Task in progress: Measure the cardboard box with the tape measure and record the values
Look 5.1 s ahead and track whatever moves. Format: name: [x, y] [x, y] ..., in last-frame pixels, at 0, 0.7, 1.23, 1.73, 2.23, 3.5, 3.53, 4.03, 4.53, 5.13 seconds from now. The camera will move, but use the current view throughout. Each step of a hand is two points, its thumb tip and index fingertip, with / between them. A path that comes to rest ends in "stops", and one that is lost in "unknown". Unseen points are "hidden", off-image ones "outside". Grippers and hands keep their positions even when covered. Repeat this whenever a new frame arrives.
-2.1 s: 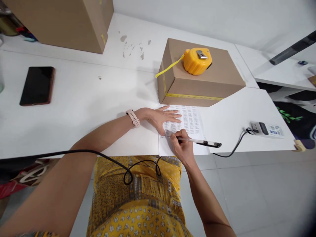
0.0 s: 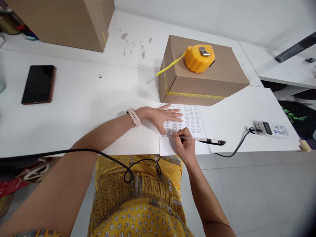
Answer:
yellow tape measure: [199, 59] [199, 59] [199, 59] [207, 51] hidden [154, 41] [155, 42] [184, 111] [248, 108] [244, 112]
clear pen with black cap: [200, 140] [201, 139] [204, 133] [208, 137] stops
left hand: [163, 136]/[182, 122] [163, 136]/[182, 123] [176, 132]/[186, 124] [218, 64]/[209, 44] unknown
right hand: [174, 133]/[177, 139] [174, 133]/[177, 139] [210, 127]/[204, 120] [220, 124]/[217, 116] [306, 31]/[245, 71] [234, 55]/[227, 69] [234, 55]/[227, 69] [259, 27]/[251, 47] unknown

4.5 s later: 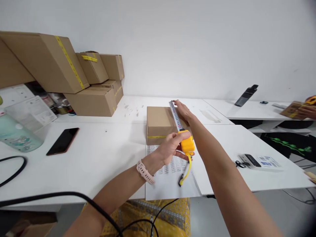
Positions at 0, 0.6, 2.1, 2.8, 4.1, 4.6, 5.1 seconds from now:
yellow tape measure: [187, 143] [188, 145] [171, 150] [180, 162] [162, 181] [164, 191] [137, 176]
small cardboard box with yellow tape stripe: [165, 124] [165, 124] [170, 114] [171, 114] [165, 127] stops
left hand: [194, 133]/[189, 139] [195, 136]/[191, 141] [177, 148]/[172, 142] [187, 165]/[181, 155] [166, 199]/[165, 178] [167, 210]/[169, 180] [138, 189]/[132, 155]

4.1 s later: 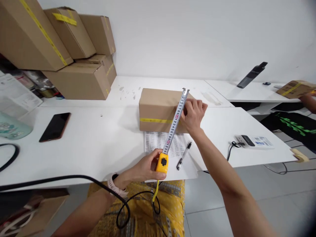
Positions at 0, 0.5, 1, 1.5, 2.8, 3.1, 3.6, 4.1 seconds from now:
yellow tape measure: [162, 163] [164, 172] [137, 160] [125, 144] [122, 144] stops
clear pen with black cap: [184, 155] [184, 155] [184, 155] [196, 155] [189, 157] stops
left hand: [168, 179]/[166, 160] [168, 188]/[170, 162] [140, 171]/[132, 140] [130, 151]/[128, 139] [168, 172]/[168, 161] stops
right hand: [180, 106]/[179, 104] [212, 95]/[196, 104] [181, 149]/[187, 157] [198, 151]/[193, 144] [166, 151]/[170, 155] stops

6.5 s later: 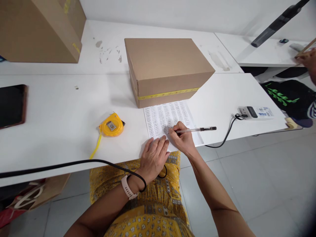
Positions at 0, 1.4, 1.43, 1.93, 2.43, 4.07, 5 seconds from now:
yellow tape measure: [112, 126] [112, 126] [112, 126] [112, 126] [116, 125] [107, 53] [193, 136]
clear pen with black cap: [194, 130] [195, 129] [195, 129] [209, 135] [203, 128] stops
left hand: [169, 150]/[168, 141] [169, 150]/[169, 140] [169, 150]/[169, 140] [169, 151]/[169, 143] [125, 130]/[114, 115] [116, 38]/[114, 46] [221, 135]/[196, 125]
right hand: [169, 130]/[175, 134] [171, 128]/[176, 133] [171, 128]/[176, 133] [185, 120]/[187, 122] [208, 115]/[203, 106] [198, 53]/[198, 61] [183, 16]/[180, 34]

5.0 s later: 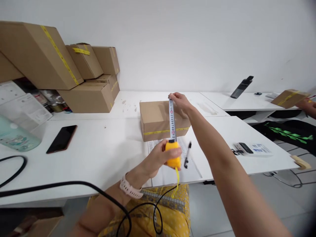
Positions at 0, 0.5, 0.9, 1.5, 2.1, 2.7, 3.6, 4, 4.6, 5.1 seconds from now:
yellow tape measure: [173, 154] [179, 137] [178, 141] [137, 121] [161, 149] [182, 171] [176, 175] [131, 149] [137, 130] [158, 201]
small cardboard box with yellow tape stripe: [163, 120] [163, 120] [163, 120] [169, 114] [166, 116] [165, 117] [165, 117] [166, 120] [162, 116] [162, 117]
left hand: [185, 152]/[179, 150] [187, 126]/[183, 134] [186, 136]/[179, 137] [146, 119]/[139, 117] [172, 156]/[162, 144] [193, 173]/[181, 165] [187, 188]/[177, 164] [145, 157]/[131, 139] [146, 135]/[136, 125] [165, 225]/[166, 188]
right hand: [170, 96]/[170, 101] [166, 97]/[164, 102] [175, 93]/[171, 96] [193, 98]/[192, 106] [184, 101]/[177, 100] [182, 104]/[171, 96] [183, 103]/[175, 91] [187, 108]/[190, 99] [184, 118]/[186, 109] [231, 121]/[215, 118]

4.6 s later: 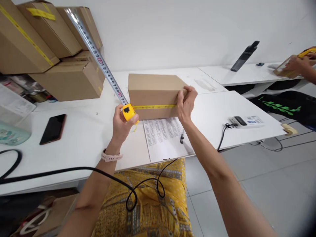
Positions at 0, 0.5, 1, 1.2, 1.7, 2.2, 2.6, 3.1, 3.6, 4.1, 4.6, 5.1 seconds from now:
yellow tape measure: [129, 113] [156, 175] [157, 172] [143, 136] [147, 86] stops
clear pen with black cap: [183, 134] [183, 134] [183, 134] [183, 134] [191, 130] [186, 137] [182, 133] [181, 133] [180, 134] [182, 133] stops
left hand: [138, 116]/[126, 107] [162, 192]/[162, 163] [160, 185]/[151, 144] [153, 149]/[139, 115] [154, 102]/[156, 95] [161, 145]/[169, 126] [162, 142]/[169, 126] [163, 139]/[168, 127] stops
right hand: [179, 94]/[181, 85] [230, 88]/[212, 88] [195, 145]/[194, 144] [192, 126]/[194, 129] [193, 126]/[190, 122] [187, 133]/[180, 132] [167, 135]/[172, 139] stops

